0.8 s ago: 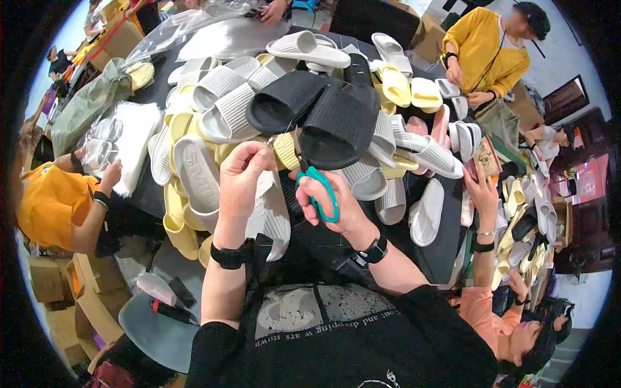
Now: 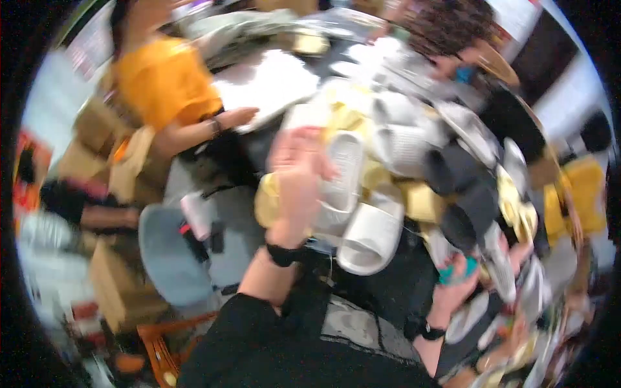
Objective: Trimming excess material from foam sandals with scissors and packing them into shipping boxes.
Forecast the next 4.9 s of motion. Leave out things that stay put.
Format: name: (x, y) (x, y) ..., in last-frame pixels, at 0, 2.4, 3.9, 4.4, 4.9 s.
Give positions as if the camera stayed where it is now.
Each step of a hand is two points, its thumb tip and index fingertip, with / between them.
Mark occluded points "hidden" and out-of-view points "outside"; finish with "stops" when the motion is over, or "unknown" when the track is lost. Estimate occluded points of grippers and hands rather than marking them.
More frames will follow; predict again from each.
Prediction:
teal-handled scissors: (458, 270) hidden (465, 265) (481, 245) (474, 250)
pair of black foam sandals: (463, 194) (380, 193) (412, 205) (433, 186) (423, 190)
left hand: (312, 133)/(319, 129) (325, 123)/(336, 130) (342, 157)/(346, 154) (301, 197)/(309, 194) (261, 199)/(269, 194)

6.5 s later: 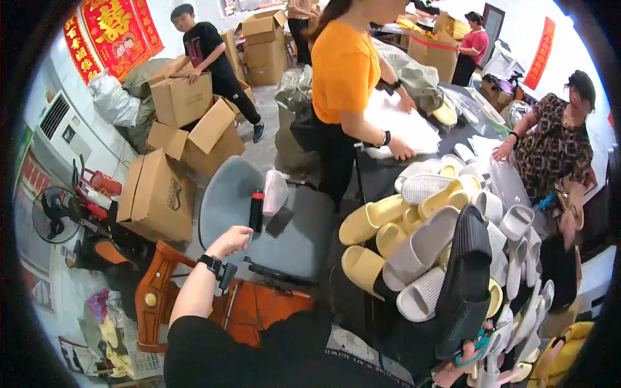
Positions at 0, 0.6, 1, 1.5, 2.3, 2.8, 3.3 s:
teal-handled scissors: (475, 349) (474, 357) (477, 380) outside outside outside (466, 332)
pair of black foam sandals: (466, 281) (471, 291) (491, 321) outside outside stops
left hand: (244, 237)/(251, 231) (252, 270)/(259, 267) (298, 277)/(306, 276) (342, 290)/(347, 285) (403, 266)/(401, 269) (366, 219)/(368, 200) (184, 176)/(185, 179)
right hand: (472, 352)/(469, 343) (471, 357)/(474, 344) (469, 376)/(485, 366) outside outside outside (465, 326)/(474, 317)

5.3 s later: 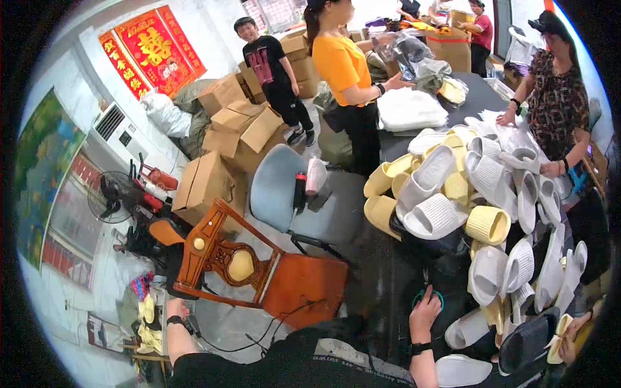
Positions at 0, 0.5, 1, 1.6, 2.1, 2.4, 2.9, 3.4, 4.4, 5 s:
teal-handled scissors: (428, 295) (426, 294) (441, 299) (441, 299) (441, 299) hidden hidden hidden hidden hidden
left hand: (173, 301)/(172, 303) (171, 285)/(165, 281) (167, 281)/(164, 274) (96, 264)/(95, 254) (83, 219)/(83, 209) (82, 208)/(83, 200) (114, 142)/(118, 138) (166, 136)/(168, 136) (229, 111)/(228, 110) (228, 113)/(227, 110)
right hand: (417, 302)/(429, 285) (421, 305)/(430, 288) (356, 302)/(363, 291) (172, 311)/(172, 308) (148, 262)/(149, 261) (158, 225)/(161, 223) (200, 154)/(205, 152) (224, 116)/(227, 110) (239, 117)/(238, 108) (242, 95)/(243, 93)

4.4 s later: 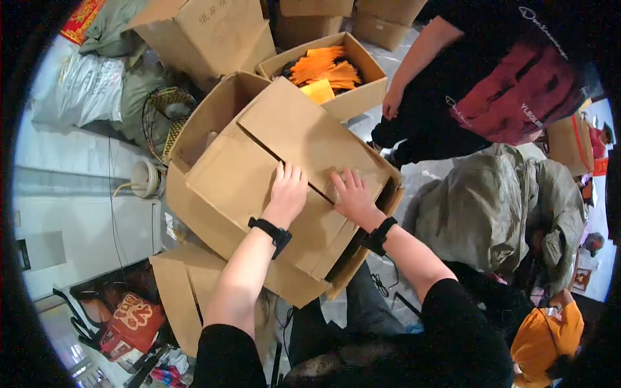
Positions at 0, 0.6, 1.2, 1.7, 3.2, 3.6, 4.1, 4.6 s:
cardboard box with orange contents: (286, 175) (292, 179) (294, 183) (269, 219) (185, 289) (180, 296) (180, 304) (180, 304)
left hand: (308, 185)/(303, 175) (304, 191)/(297, 170) (219, 251)/(222, 247) (132, 325)/(127, 321) (137, 381)/(134, 379) outside (207, 354)/(205, 348) (270, 232)/(270, 226)
right hand: (338, 206)/(337, 174) (378, 157)/(378, 141) (392, 124)/(396, 119) (479, 100)/(480, 76) (122, 266)/(120, 249) (170, 181)/(167, 157) (319, 169)/(315, 173) (306, 197)/(311, 198)

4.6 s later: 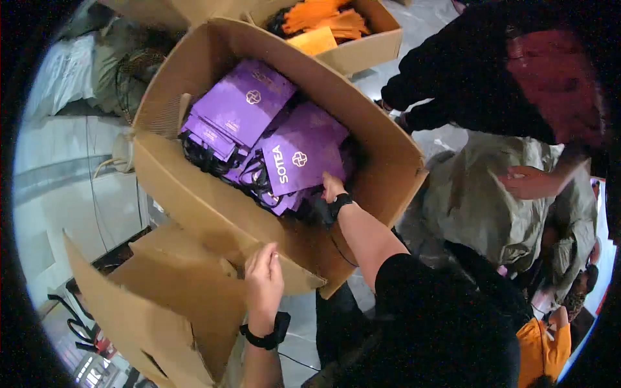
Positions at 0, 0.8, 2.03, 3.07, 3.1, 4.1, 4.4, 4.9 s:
left hand: (275, 256)/(274, 246) (295, 226)/(292, 217) (307, 225)/(302, 219) (312, 227)/(309, 222) (313, 228)/(309, 222) (319, 227)/(314, 219) (312, 221)/(308, 213) (309, 215)/(306, 206)
right hand: (318, 177)/(324, 177) (337, 157)/(338, 156) (280, 112)/(278, 114) (251, 123)/(249, 126) (252, 125)/(250, 127) (292, 121)/(289, 124) (312, 113)/(309, 117) (340, 175)/(345, 181)

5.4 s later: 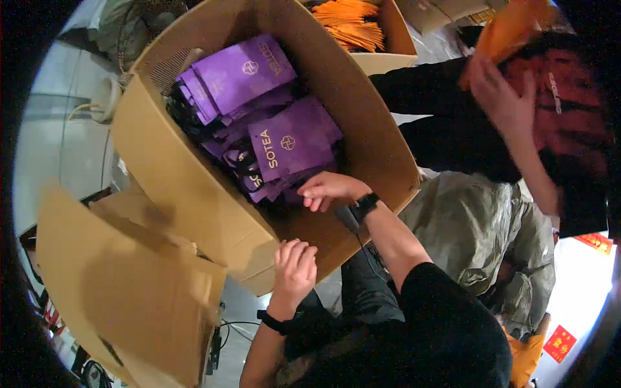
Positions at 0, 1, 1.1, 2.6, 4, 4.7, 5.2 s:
left hand: (311, 258)/(314, 249) (321, 247)/(297, 207) (323, 250)/(300, 211) (319, 291)/(327, 270) (276, 319)/(265, 295) (277, 275)/(257, 240) (284, 333)/(280, 333)
right hand: (305, 193)/(302, 195) (398, 317)/(390, 301) (399, 318)/(392, 302) outside/(360, 387) outside outside outside

